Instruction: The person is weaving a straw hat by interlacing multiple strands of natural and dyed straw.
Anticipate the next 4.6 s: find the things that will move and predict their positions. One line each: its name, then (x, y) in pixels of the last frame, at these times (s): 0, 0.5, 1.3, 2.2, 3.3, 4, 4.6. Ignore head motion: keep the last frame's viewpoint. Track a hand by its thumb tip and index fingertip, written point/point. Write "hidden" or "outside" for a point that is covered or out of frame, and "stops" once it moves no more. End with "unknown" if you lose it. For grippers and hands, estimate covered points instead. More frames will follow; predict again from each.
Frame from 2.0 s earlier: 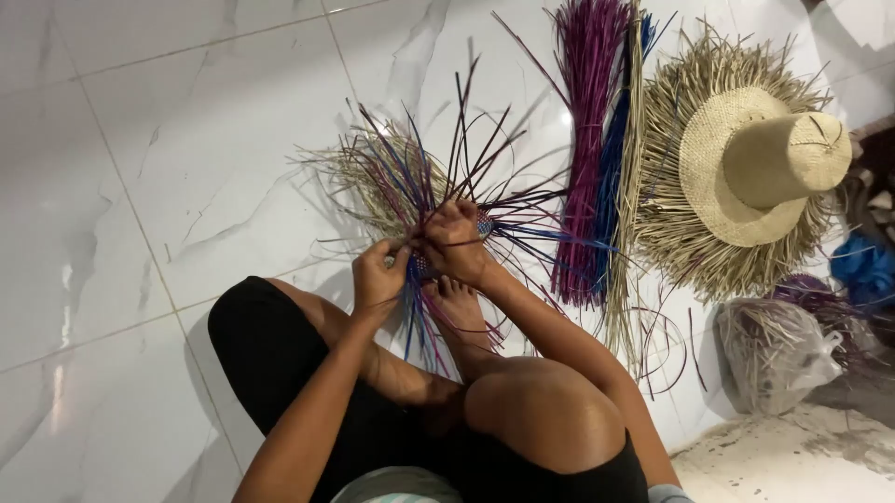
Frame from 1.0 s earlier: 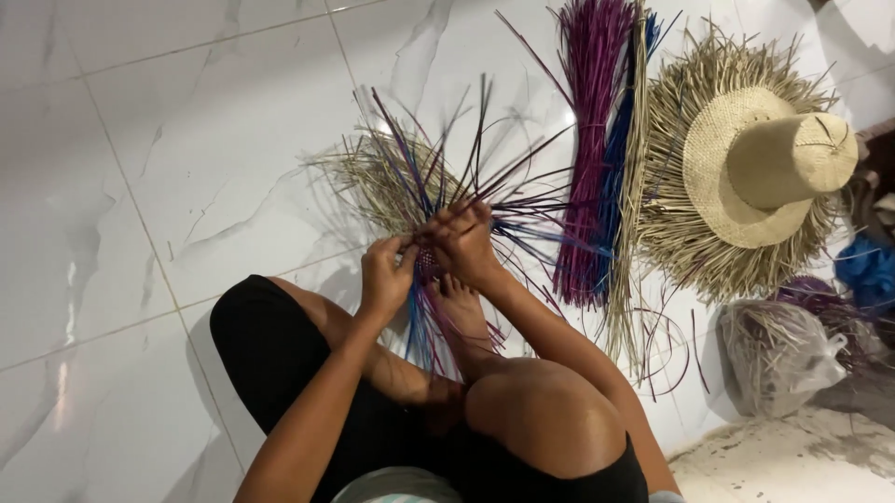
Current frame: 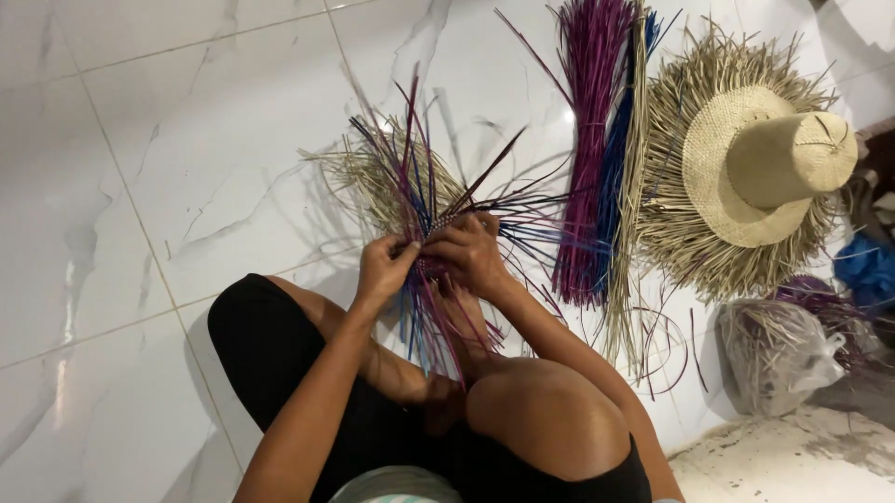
left hand: (416, 246)/(415, 245) (417, 248)/(416, 249) (422, 245)/(417, 251) (436, 251)/(424, 257) (417, 239)/(413, 256) (399, 261)/(391, 251) (402, 261)/(392, 252)
right hand: (424, 256)/(428, 255) (426, 252)/(437, 250) (429, 244)/(441, 245) (522, 307)/(487, 318) (406, 294)/(405, 296) (420, 255)/(420, 260) (418, 256)/(415, 262)

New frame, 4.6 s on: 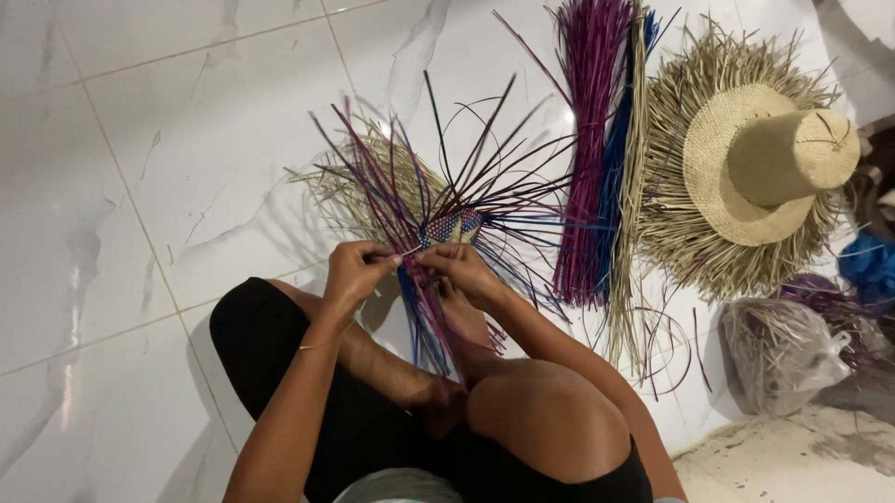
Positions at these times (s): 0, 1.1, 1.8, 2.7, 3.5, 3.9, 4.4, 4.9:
left hand: (401, 263)/(392, 255) (389, 249)/(390, 243) (396, 251)/(396, 248) (396, 246)/(396, 243) (408, 248)/(404, 246) (408, 246)/(406, 246) (408, 245)/(406, 248) (415, 250)/(409, 250)
right hand: (417, 258)/(414, 264) (394, 238)/(404, 236) (402, 251)/(410, 246) (409, 252)/(416, 252) (408, 249)/(418, 243) (416, 259)/(427, 253) (418, 250)/(427, 245) (414, 233)/(423, 234)

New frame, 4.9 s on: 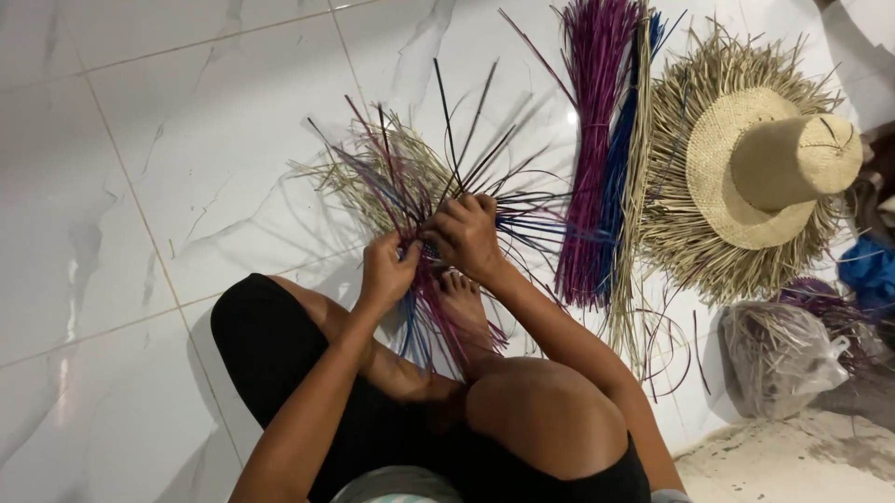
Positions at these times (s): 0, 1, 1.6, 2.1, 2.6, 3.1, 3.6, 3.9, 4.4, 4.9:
left hand: (420, 246)/(414, 247) (424, 247)/(415, 247) (414, 238)/(405, 256) (412, 260)/(403, 256) (406, 258)/(402, 251) (399, 252)/(396, 244) (399, 249)/(399, 241) (399, 249)/(399, 241) (402, 250)/(401, 249) (408, 246)/(401, 241)
right hand: (419, 230)/(428, 231) (429, 244)/(422, 238) (416, 274)/(407, 268) (438, 257)/(440, 268) (432, 251)/(433, 252) (445, 237)/(438, 232) (409, 236)/(423, 236) (401, 242)/(415, 233) (411, 259)/(416, 253) (403, 235)/(423, 235)

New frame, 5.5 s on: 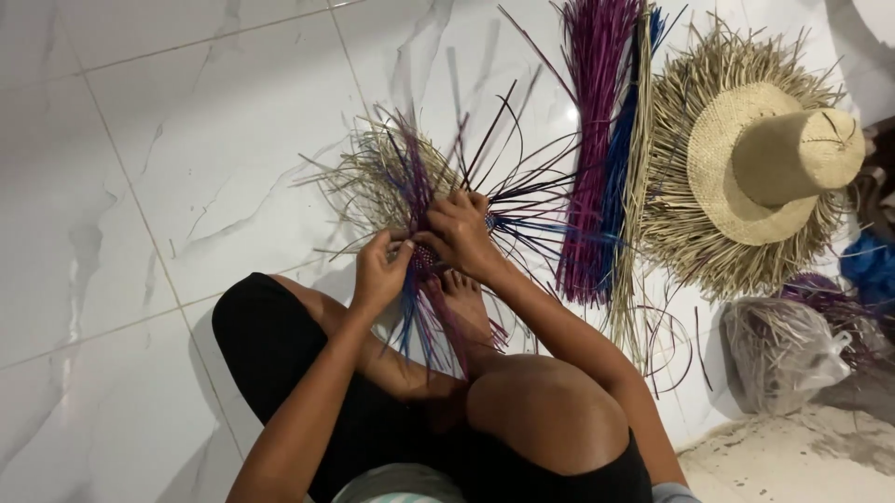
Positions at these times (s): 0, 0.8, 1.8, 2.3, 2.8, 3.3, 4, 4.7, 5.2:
left hand: (410, 242)/(413, 236) (408, 245)/(409, 239) (419, 249)/(417, 242) (424, 251)/(422, 247) (422, 242)/(417, 242) (409, 226)/(409, 245) (424, 247)/(409, 244) (408, 263)/(402, 255) (403, 259)/(399, 249)
right hand: (411, 237)/(431, 232) (419, 248)/(433, 249) (420, 230)/(433, 230) (433, 239)/(442, 245) (431, 256)/(440, 254) (431, 339)/(419, 329) (429, 242)/(429, 235) (431, 253)/(436, 268) (425, 254)/(425, 260)

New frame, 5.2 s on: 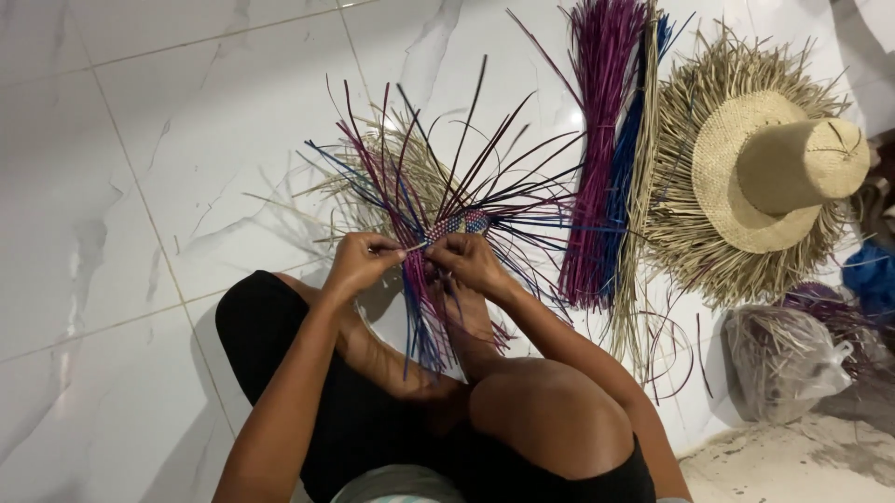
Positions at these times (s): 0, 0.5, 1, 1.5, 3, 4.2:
left hand: (405, 259)/(401, 249) (403, 247)/(402, 238) (400, 247)/(401, 242) (400, 244)/(392, 242) (406, 237)/(406, 236) (418, 243)/(413, 250)
right hand: (427, 254)/(427, 259) (415, 242)/(415, 239) (413, 250)/(416, 251) (405, 232)/(418, 227) (418, 248)/(425, 248) (428, 244)/(437, 246)

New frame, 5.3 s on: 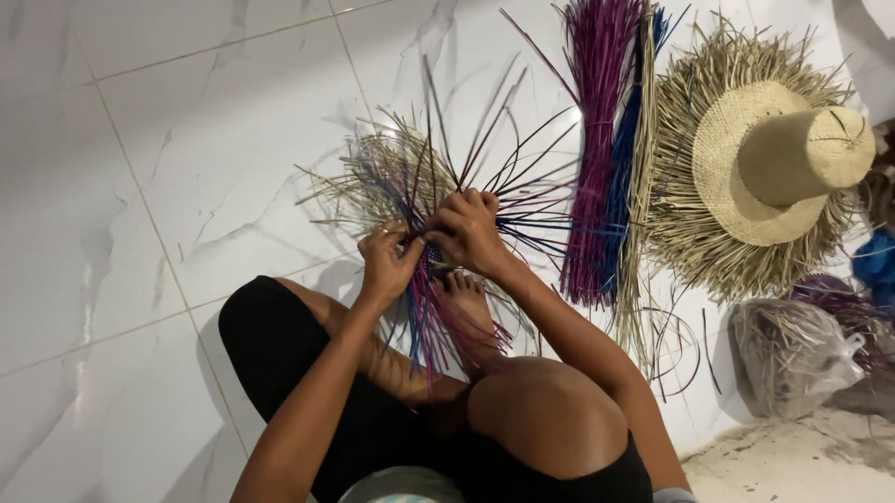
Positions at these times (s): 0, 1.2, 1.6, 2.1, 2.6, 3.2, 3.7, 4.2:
left hand: (421, 238)/(414, 245) (422, 241)/(412, 244) (388, 207)/(402, 238) (401, 247)/(398, 240) (399, 242)/(398, 236) (406, 239)/(405, 233) stops
right hand: (423, 235)/(432, 229) (432, 264)/(421, 266) (432, 252)/(434, 264) (429, 248)/(429, 258) (429, 245)/(427, 255) (441, 235)/(433, 224) (412, 246)/(426, 230) (412, 231)/(430, 226)

